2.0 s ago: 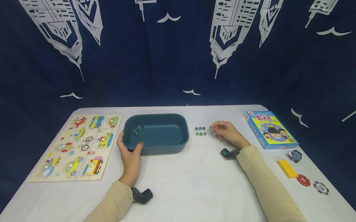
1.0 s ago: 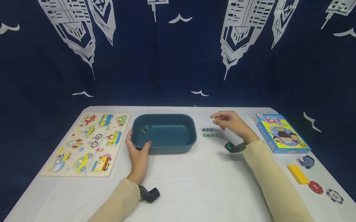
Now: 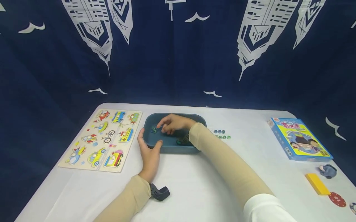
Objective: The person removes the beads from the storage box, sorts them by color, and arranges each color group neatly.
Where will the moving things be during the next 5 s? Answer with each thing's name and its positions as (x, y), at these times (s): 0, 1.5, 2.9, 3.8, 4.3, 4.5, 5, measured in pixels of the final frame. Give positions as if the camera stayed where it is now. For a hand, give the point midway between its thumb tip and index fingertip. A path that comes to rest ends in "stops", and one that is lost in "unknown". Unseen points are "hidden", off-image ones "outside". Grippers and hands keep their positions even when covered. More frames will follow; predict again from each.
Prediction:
green glass bead: hidden (173, 122) (233, 135) stops
right hand: (164, 130) (177, 123) (238, 137) (216, 117) (182, 120) (178, 124) (180, 129)

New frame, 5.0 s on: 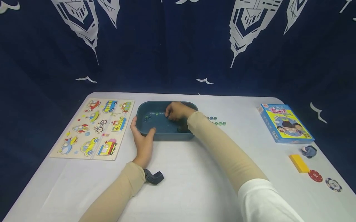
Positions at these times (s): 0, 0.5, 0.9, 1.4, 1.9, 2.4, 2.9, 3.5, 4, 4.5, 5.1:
blue glass bead: (167, 117) (180, 106) (214, 104) (222, 115) (220, 117) stops
blue glass bead: hidden hidden hidden hidden hidden hidden hidden hidden hidden (148, 121) (179, 102)
right hand: (172, 118) (183, 107) (218, 105) (226, 115) (224, 118) (224, 117) (210, 101) (163, 110) (150, 120) (153, 122) (182, 104)

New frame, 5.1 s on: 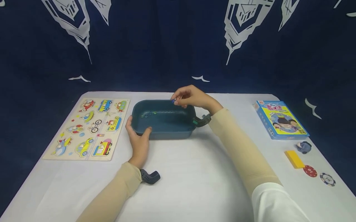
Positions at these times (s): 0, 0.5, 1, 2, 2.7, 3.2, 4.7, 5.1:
blue glass bead: (174, 101) (211, 104) (222, 110) (219, 115) stops
green glass bead: hidden hidden hidden hidden hidden hidden (180, 109) (213, 112)
right hand: (177, 102) (214, 105) (226, 112) (223, 116) (213, 101) (174, 107) (183, 111) (216, 113)

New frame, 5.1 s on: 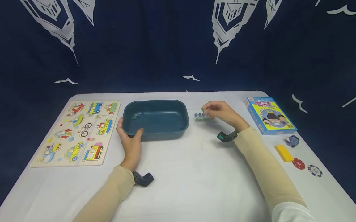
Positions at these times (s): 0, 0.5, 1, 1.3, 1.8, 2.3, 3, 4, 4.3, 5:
green glass bead: (204, 110) (218, 115) (216, 118) stops
blue glass bead: hidden hidden hidden hidden hidden hidden hidden (151, 107) (172, 99) (215, 105)
right hand: (207, 111) (222, 116) (220, 119) (221, 113) (198, 105) (165, 103) (147, 114) (155, 108) (176, 101) (219, 106)

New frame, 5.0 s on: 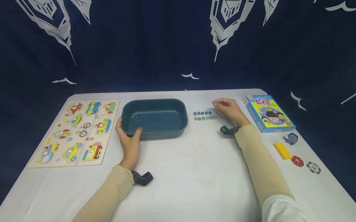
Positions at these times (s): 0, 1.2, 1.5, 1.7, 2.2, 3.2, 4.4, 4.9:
blue glass bead: (214, 103) (213, 112) stops
blue glass bead: hidden hidden hidden hidden hidden (135, 116) (179, 99) (212, 98)
right hand: (217, 104) (217, 112) (217, 104) (208, 98) (165, 101) (140, 117) (183, 100) (216, 100)

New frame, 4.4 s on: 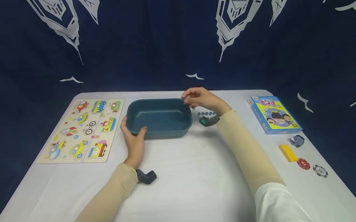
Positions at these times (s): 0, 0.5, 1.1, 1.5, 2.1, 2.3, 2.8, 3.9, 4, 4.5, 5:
blue glass bead: (184, 99) (217, 99) (224, 108) (222, 112) stops
green glass bead: (137, 115) (137, 115) (137, 115) (137, 115) (137, 115) (137, 115) (137, 115) (137, 115) (137, 115) (138, 116) (157, 109)
right hand: (188, 100) (220, 100) (228, 110) (227, 113) (227, 110) (227, 105) (208, 102) (145, 115) (143, 115) (145, 119) (161, 110)

